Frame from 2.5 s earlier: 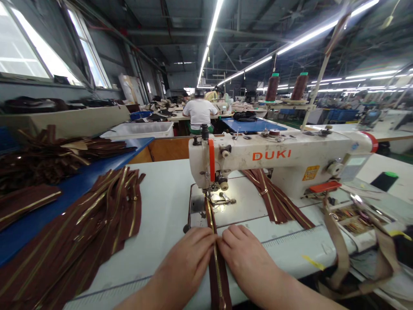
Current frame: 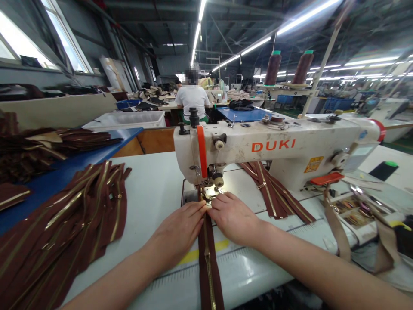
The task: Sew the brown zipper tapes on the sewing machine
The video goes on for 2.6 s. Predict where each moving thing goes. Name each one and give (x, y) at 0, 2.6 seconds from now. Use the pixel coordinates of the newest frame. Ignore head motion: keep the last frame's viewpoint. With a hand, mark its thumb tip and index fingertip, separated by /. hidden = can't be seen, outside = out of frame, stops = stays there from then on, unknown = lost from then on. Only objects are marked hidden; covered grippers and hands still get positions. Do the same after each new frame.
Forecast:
right hand: (212, 218)/(212, 218) (211, 231)/(204, 225)

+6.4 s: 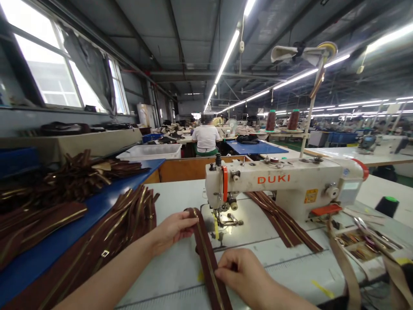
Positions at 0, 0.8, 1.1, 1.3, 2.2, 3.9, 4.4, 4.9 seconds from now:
brown zipper tape with gold teeth: (206, 257) (212, 240) (213, 235) (213, 235) (213, 236) (218, 230) stops
left hand: (203, 221)/(203, 222) (212, 246)/(215, 230) (213, 239)/(216, 226) (213, 239)/(216, 227) (213, 239)/(218, 230) (218, 233)/(221, 227) (220, 236)/(222, 228) (220, 236)/(222, 228)
right hand: (217, 275)/(220, 281) (220, 251)/(222, 254) (223, 242)/(219, 243) (222, 237)/(219, 241) (218, 239)/(217, 242) unknown

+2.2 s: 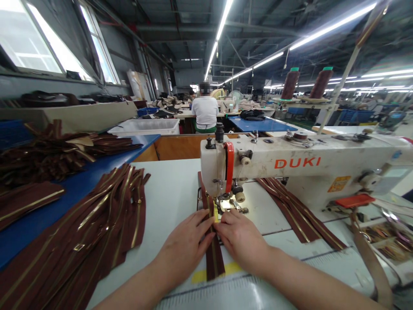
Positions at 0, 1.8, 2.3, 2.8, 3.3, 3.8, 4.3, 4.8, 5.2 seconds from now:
brown zipper tape with gold teeth: (211, 227) (217, 220) (219, 220) (219, 220) (218, 219) (219, 222) (219, 222) (219, 222) (219, 226)
left hand: (211, 232)/(217, 220) (217, 225)/(221, 216) (220, 228)/(222, 216) (220, 228)/(222, 217) (219, 228)/(222, 217) (220, 231)/(223, 219) (221, 231)/(223, 219) (219, 234)/(222, 219) (220, 269)/(229, 256)

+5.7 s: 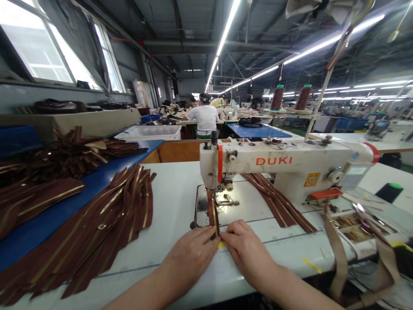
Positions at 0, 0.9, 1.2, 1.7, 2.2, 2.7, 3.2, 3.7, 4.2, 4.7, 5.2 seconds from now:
brown zipper tape with gold teeth: (213, 215) (214, 215) (214, 212) (214, 212) (214, 211) (213, 200) (213, 197) (213, 198) (212, 194) (211, 193) (207, 196)
left hand: (217, 245)/(221, 245) (214, 247)/(225, 241) (213, 247)/(225, 241) (214, 247)/(224, 241) (213, 246)/(224, 239) (215, 224)/(221, 218) (214, 222)/(219, 215) (214, 223)/(215, 214) (211, 211)/(215, 205) (210, 208)/(214, 203) (205, 211)/(209, 209)
right hand: (224, 240)/(220, 243) (228, 249)/(221, 248) (225, 220)/(222, 224) (219, 218)/(222, 224) (219, 220)/(222, 225) (218, 211)/(220, 215) (219, 214)/(218, 216) (220, 214)/(218, 216) (220, 211)/(220, 214) (221, 208)/(222, 215) (223, 208)/(221, 214)

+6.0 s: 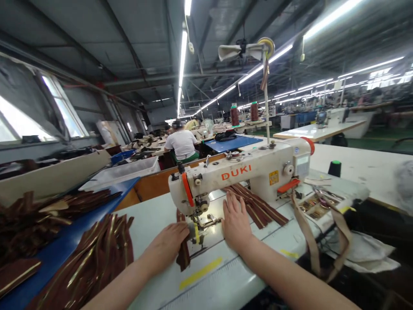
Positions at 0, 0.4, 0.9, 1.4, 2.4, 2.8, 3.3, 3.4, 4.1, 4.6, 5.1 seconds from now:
brown zipper tape with gold teeth: (183, 241) (178, 230) (202, 278) (146, 298) (142, 296) (143, 294) (142, 295) (142, 296) outside (186, 305) (189, 298)
left hand: (176, 242)/(191, 237) (180, 248)/(186, 250) (199, 299)/(196, 290) outside (189, 255)/(198, 255) (188, 253)/(197, 254) (185, 255)/(196, 250) (185, 258)/(199, 251) (188, 261)/(200, 256) (194, 260)/(204, 260) (190, 262)/(203, 254)
right hand: (224, 218)/(224, 200) (224, 219)/(223, 205) (209, 248)/(214, 250) (185, 251)/(187, 253) (205, 242)/(198, 239) (202, 244)/(200, 249) (205, 242)/(203, 246) (205, 241)/(204, 246) stops

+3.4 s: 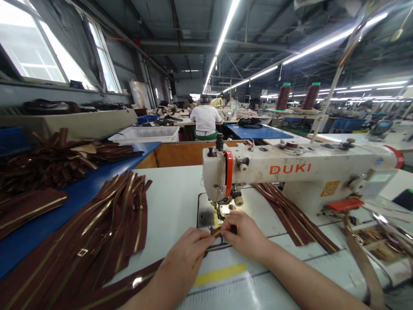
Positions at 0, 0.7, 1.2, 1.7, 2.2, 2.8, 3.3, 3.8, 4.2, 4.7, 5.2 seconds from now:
brown zipper tape with gold teeth: (152, 273) (146, 288) (198, 300) (202, 294) (218, 294) (220, 293) (221, 280) (220, 275) (221, 278) (221, 281) (225, 280)
left hand: (203, 246)/(219, 243) (205, 249)/(218, 247) (213, 252)/(223, 255) (208, 253)/(223, 248) (214, 255)/(224, 246) (215, 249)/(222, 240) (216, 234)/(226, 225) (217, 231)/(225, 222) (218, 230)/(225, 223) stops
right hand: (225, 232)/(223, 237) (225, 231)/(222, 235) (224, 229)/(222, 234) (223, 228)/(221, 232) (223, 225)/(221, 229) (227, 218)/(224, 223) (227, 234)/(225, 239) (226, 236)/(225, 239) (225, 236)/(223, 237) stops

